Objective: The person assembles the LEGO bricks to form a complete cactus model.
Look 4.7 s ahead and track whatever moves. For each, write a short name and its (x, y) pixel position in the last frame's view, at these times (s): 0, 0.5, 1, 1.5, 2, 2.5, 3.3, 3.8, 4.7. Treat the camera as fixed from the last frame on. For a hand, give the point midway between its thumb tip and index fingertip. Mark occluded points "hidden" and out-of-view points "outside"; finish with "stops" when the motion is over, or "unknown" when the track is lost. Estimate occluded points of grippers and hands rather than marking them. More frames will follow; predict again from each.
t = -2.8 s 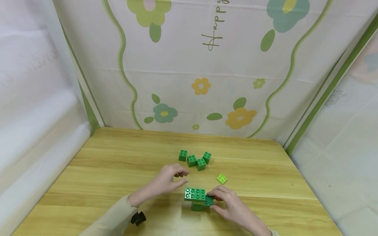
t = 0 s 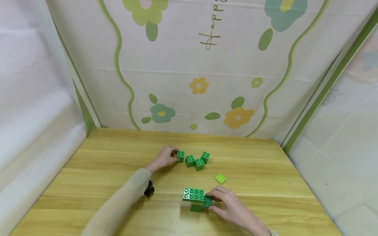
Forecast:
green 2x2 brick: (180, 156) (178, 158) (181, 162) (182, 167) (182, 171) (181, 174) (183, 180) stops
left hand: (179, 157) (177, 157) (179, 162) (181, 168) (181, 171) (179, 175) (181, 181) (182, 184) (183, 184)
right hand: (208, 205) (207, 205) (207, 204) (207, 205) (207, 203) (208, 200) (208, 198) (208, 197) (201, 190)

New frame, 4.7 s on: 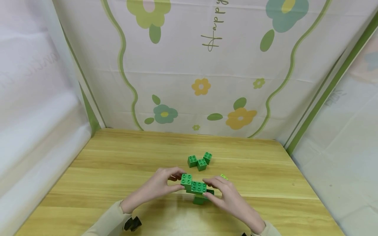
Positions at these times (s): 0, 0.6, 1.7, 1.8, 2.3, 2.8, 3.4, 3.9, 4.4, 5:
left hand: (185, 184) (186, 184) (188, 187) (189, 187) (195, 193) (197, 194) (194, 192) (191, 190) stops
right hand: (203, 189) (201, 190) (202, 190) (202, 190) (201, 190) (202, 190) (211, 183) (222, 178) (224, 179) (223, 182)

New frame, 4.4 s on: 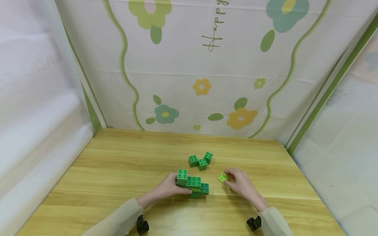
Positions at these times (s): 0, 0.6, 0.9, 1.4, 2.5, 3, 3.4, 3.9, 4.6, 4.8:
lime green 2x2 plate: (223, 178) (223, 178) (223, 179) (221, 179) (216, 180) (213, 183) (211, 185) stops
right hand: (225, 179) (224, 182) (224, 182) (223, 183) (217, 183) (213, 185) (211, 188) stops

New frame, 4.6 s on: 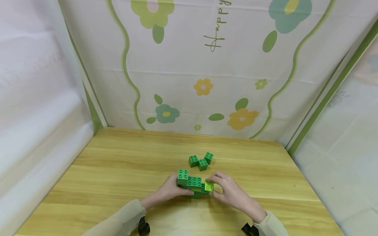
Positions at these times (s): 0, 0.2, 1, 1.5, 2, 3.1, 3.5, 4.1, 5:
right hand: (209, 189) (209, 189) (209, 190) (209, 191) (209, 191) (214, 173) (214, 165) (213, 158) (212, 158)

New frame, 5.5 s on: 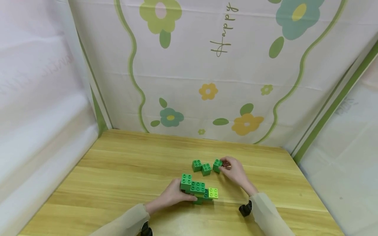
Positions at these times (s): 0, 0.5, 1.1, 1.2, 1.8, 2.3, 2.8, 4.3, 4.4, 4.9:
green 2x2 brick: (217, 166) (218, 169) (219, 176) (220, 177) (222, 182) (223, 184) (221, 186) (220, 190) stops
right hand: (220, 166) (220, 170) (222, 177) (222, 178) (225, 183) (225, 184) (224, 187) (222, 190) stops

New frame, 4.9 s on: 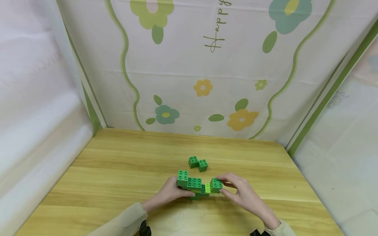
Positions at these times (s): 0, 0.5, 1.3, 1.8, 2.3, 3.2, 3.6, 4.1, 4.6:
left hand: (195, 191) (195, 191) (195, 191) (195, 191) (193, 191) (189, 188) stops
right hand: (218, 187) (217, 187) (216, 187) (217, 180) (217, 170) (209, 165) (206, 165) (206, 168) (208, 168)

